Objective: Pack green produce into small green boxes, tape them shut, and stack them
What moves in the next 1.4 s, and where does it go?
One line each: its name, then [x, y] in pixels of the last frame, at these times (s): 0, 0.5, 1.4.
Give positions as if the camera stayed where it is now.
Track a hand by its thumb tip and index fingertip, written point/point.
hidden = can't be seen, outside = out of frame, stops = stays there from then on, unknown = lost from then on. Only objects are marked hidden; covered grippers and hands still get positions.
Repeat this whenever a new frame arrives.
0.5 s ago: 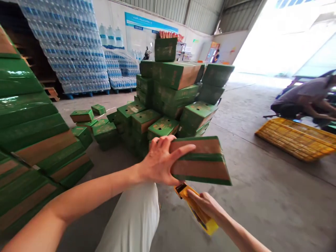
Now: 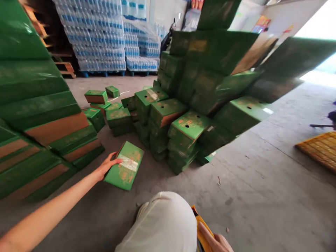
small green cardboard box: [124, 165] [126, 148] hidden
left hand: [123, 158]/[118, 152] [122, 141]/[121, 137] outside

